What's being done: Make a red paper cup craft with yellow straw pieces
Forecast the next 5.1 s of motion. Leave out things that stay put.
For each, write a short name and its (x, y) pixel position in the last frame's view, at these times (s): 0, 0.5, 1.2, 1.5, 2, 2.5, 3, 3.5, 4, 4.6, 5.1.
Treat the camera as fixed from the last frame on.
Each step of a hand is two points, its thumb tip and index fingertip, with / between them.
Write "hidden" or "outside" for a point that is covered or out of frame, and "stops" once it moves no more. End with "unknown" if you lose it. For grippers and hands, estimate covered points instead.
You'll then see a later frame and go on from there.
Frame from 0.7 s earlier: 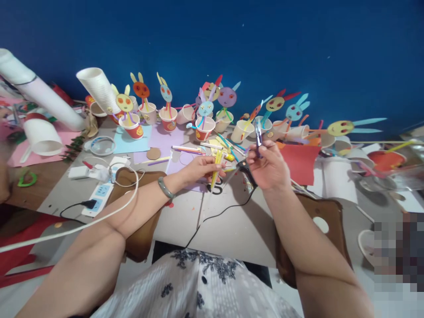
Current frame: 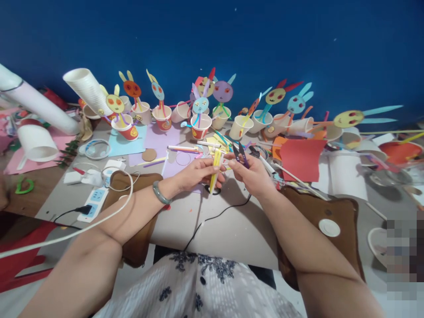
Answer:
yellow and pale straw bundle: (215, 172) (216, 178) (217, 180) (214, 180) (215, 185) (215, 181) (213, 183) (209, 177) (213, 179) (212, 181) (212, 175)
purple thread snips: (240, 155) (236, 156) (239, 156) (236, 156) (233, 158) stops
left hand: (224, 167)/(222, 171) (226, 173)/(227, 176) (226, 174)/(226, 179) (224, 174)/(225, 177) (227, 181)/(221, 184) (225, 177)/(224, 179) (226, 178)/(222, 181) (223, 169)/(215, 169) (222, 170)/(222, 174) (224, 177)/(221, 177) (226, 170)/(218, 178)
right hand: (227, 161)/(229, 159) (222, 162)/(228, 168) (222, 161)/(228, 163) (220, 162)/(224, 159) (217, 165)/(226, 165) (221, 164)/(228, 172) (217, 168)/(224, 167) (222, 165)/(226, 165) (220, 166)/(225, 165) (218, 168)/(230, 157) (221, 164)/(225, 166)

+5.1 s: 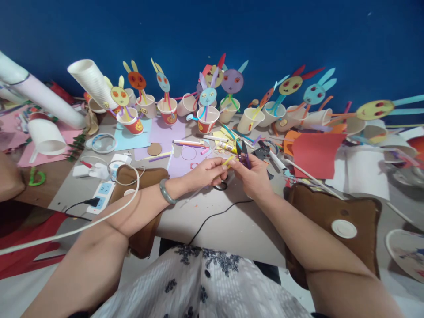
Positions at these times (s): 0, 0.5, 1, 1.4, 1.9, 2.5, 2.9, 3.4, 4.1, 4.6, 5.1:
yellow and pale straw bundle: (219, 170) (221, 166) (222, 163) (225, 165) (225, 165) (226, 166) (222, 168) (218, 176) (217, 179) (218, 184) (218, 185)
purple thread snips: (242, 155) (241, 152) (238, 156) (236, 161) (235, 161) (236, 160) (243, 152) (244, 158) (238, 160) stops
left hand: (235, 166)/(226, 173) (232, 162)/(225, 169) (232, 161)/(223, 169) (233, 164)/(229, 173) (234, 165)/(230, 173) (234, 165)/(228, 174) (231, 161)/(228, 171) (235, 165)/(231, 170) (233, 167)/(231, 172) (231, 170)/(236, 174) (229, 173)/(232, 177)
right hand: (229, 159)/(233, 161) (251, 148)/(240, 163) (242, 155)/(236, 167) (237, 160)/(235, 170) (236, 160)/(235, 170) (236, 161)/(234, 171) (246, 155)/(245, 170) (229, 162)/(229, 156) (224, 164)/(223, 158) (224, 163)/(225, 164) (222, 164)/(226, 167)

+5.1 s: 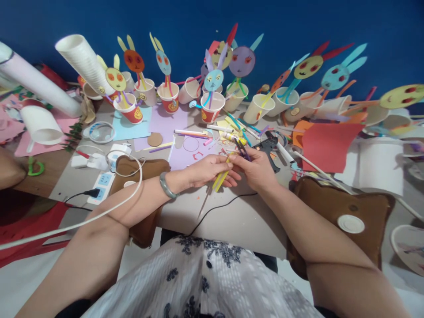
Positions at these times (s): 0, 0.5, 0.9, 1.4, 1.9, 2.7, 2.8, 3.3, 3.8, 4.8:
yellow and pale straw bundle: (221, 178) (216, 160) (210, 146) stops
purple thread snips: (241, 150) (243, 143) (230, 165) (225, 167) (224, 168) (229, 164) (234, 158) (226, 165) (224, 166) (233, 158)
left hand: (234, 166)/(237, 170) (230, 146)/(231, 150) (209, 125)/(211, 125) stops
right hand: (227, 155)/(230, 159) (242, 145)/(235, 155) (232, 157)/(230, 172) (225, 165)/(221, 174) (224, 166)/(222, 173) (229, 162)/(227, 175) (234, 160)/(229, 173) (227, 165)/(221, 173) (224, 166)/(222, 173) (232, 161)/(229, 172)

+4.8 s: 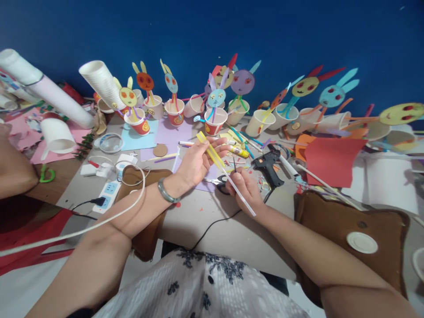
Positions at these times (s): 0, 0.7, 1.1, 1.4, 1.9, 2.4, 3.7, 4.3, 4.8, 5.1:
yellow and pale straw bundle: (214, 155) (224, 186) (225, 186) (224, 187) (216, 177) (212, 168) (214, 169) (215, 172) (218, 171) (219, 171)
purple thread snips: (235, 170) (258, 160) (253, 162) (251, 164) (261, 162) (325, 185) (341, 200) stops
clear tape roll: hidden hidden hidden hidden hidden hidden (314, 154) (281, 148) (237, 158) (236, 160)
red paper sheet: (332, 163) (332, 163) (332, 163) (332, 163) (332, 163) (332, 163) (332, 176) (343, 172) stops
left hand: (209, 140)/(213, 139) (244, 176)/(238, 181) (246, 178)/(242, 183) (241, 174)/(239, 182) (233, 164)/(230, 169) (221, 155)/(222, 158) (222, 157)/(225, 160) (232, 157)/(229, 162) stops
right hand: (234, 173)/(232, 184) (240, 165)/(235, 159) (234, 168)/(235, 173) (233, 165)/(238, 172) (244, 156)/(247, 159) (311, 184)/(325, 190) (313, 151)/(329, 156) (293, 152)/(302, 158) (242, 163)/(240, 163) (247, 162)/(247, 154)

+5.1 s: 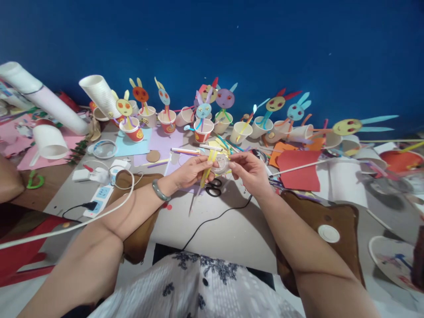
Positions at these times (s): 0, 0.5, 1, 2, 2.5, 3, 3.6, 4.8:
yellow and pale straw bundle: (206, 173) (209, 173) (210, 177) (212, 183) (216, 171) (217, 171) (212, 165) (202, 167)
clear tape roll: (221, 163) (223, 168) (225, 174) (224, 190) (218, 182) (218, 179) (219, 170) (216, 178)
left hand: (216, 162)/(216, 165) (217, 165)/(217, 170) (221, 171)/(220, 178) (217, 185)/(216, 193) (223, 176)/(221, 182) (221, 175)/(220, 181) (218, 167)/(218, 174) (214, 159)/(218, 165)
right hand: (228, 164)/(229, 158) (237, 158)/(238, 163) (234, 161)/(234, 165) (234, 165)/(239, 172) (221, 169)/(225, 173) (220, 170)/(221, 173) (226, 168)/(231, 166) (216, 175)/(214, 167)

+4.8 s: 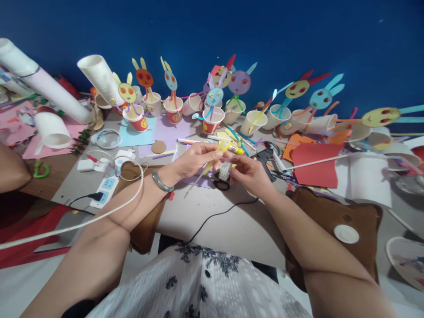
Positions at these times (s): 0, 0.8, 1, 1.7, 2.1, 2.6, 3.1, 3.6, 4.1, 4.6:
yellow and pale straw bundle: (213, 160) (205, 153) (205, 152) (204, 153) (204, 151) (204, 149) (204, 147) (205, 148) (209, 152) (212, 157)
black-handled scissors: (219, 182) (219, 179) (220, 179) (225, 187) (277, 179) (274, 153) (257, 159) (256, 161) (253, 172) (251, 180)
clear tape roll: (225, 171) (217, 158) (216, 160) (215, 157) (216, 158) (215, 159) (215, 158) (216, 159) (217, 165) (218, 174)
left hand: (228, 151)/(230, 158) (218, 142)/(220, 146) (217, 142)/(218, 146) (219, 142)/(217, 147) (219, 141)/(216, 146) (220, 139)/(217, 145) (219, 136)/(217, 145) (220, 140)/(220, 145) (221, 147)/(222, 150) (223, 154)/(226, 157)
right hand: (226, 168)/(224, 160) (228, 185)/(229, 185) (234, 183)/(232, 183) (240, 195)/(244, 199) (285, 191)/(279, 187) (285, 173)/(279, 170) (255, 171)/(275, 151) (262, 176)/(270, 163) (254, 182)/(261, 171) (247, 188)/(255, 175)

